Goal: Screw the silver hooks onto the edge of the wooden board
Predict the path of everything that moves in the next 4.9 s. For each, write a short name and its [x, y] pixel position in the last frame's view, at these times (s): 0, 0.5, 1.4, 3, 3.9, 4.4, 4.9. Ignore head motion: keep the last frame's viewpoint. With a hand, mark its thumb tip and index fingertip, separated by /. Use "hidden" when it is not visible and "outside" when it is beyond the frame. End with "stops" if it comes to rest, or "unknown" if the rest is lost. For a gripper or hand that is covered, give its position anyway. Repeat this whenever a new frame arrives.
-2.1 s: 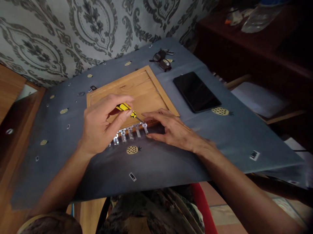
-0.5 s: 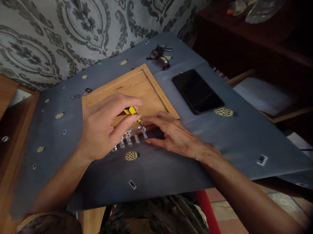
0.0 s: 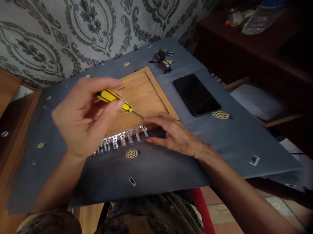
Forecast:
yellow and black screwdriver: [120, 104] [70, 142] [107, 109] [110, 112] [106, 111] stops
silver metal hook: hidden hidden hidden hidden [110, 145] [140, 158] [160, 128]
left hand: [120, 101]/[123, 85] [74, 139]/[59, 127] [102, 104]/[101, 100] [105, 110]/[105, 108] [99, 137]/[104, 140] [136, 151]/[131, 157] [146, 129]/[147, 121]
right hand: [148, 138]/[140, 122] [154, 119]/[156, 121] [124, 117]/[128, 118] [79, 101]/[79, 95] [105, 152]/[114, 150] [144, 173]/[141, 171] [160, 136]/[161, 139]

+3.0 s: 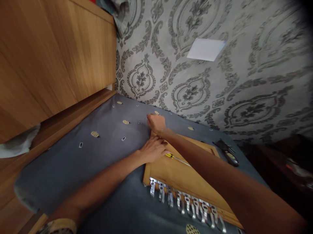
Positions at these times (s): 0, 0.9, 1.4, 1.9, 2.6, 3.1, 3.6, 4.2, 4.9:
yellow and black screwdriver: [173, 157] [168, 152] stops
silver metal hook: hidden [228, 228] outside outside [240, 228] [232, 224] [234, 225] [232, 224] [230, 224]
left hand: [169, 152]/[165, 147] [225, 212]/[212, 210] outside [243, 228]/[240, 216] outside/[220, 216] outside/[221, 216] [228, 233]/[221, 215] outside/[224, 220] outside/[226, 220]
right hand: [145, 122]/[147, 118] outside outside outside outside outside outside outside/[235, 226] outside/[231, 227]

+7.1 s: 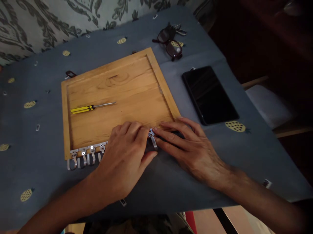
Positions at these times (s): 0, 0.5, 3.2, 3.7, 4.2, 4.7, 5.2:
left hand: [150, 148]/[149, 135] [90, 130]/[89, 120] [39, 94]/[36, 91] [51, 126]/[52, 123] [80, 139]/[82, 132] [150, 132]/[151, 135] [146, 129]/[148, 135]

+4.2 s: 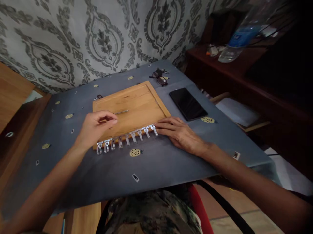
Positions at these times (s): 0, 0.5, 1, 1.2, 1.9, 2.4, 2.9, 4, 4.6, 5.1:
left hand: [117, 121]/[116, 120] [154, 123]/[154, 125] [151, 124]/[153, 127] [152, 124]/[155, 126] [153, 124]/[154, 128] [153, 123]/[153, 127] [154, 123]/[151, 129] [150, 124]/[152, 124] [154, 123]/[153, 127] [150, 120]/[149, 122]

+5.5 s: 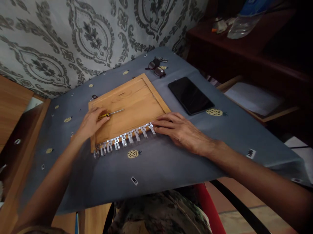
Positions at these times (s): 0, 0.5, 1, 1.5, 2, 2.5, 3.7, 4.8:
yellow and black screwdriver: [108, 114] [105, 116] [98, 113] [127, 116] [132, 115] [135, 115] [142, 108] [143, 109]
left hand: [109, 116]/[108, 111] [104, 119]/[102, 119] [99, 113]/[95, 110] [133, 115]/[126, 113] [137, 116]/[132, 113] [139, 117]/[136, 113] [145, 109]/[146, 93] [144, 111]/[148, 93]

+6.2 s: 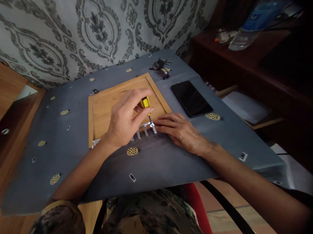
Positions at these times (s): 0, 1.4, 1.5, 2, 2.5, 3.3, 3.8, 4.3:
left hand: [150, 108]/[153, 95] [146, 109]/[158, 91] [148, 110]/[162, 96] [145, 109]/[152, 89] [146, 110]/[156, 94] [152, 110]/[157, 98] [149, 110]/[157, 98] [146, 109]/[156, 95]

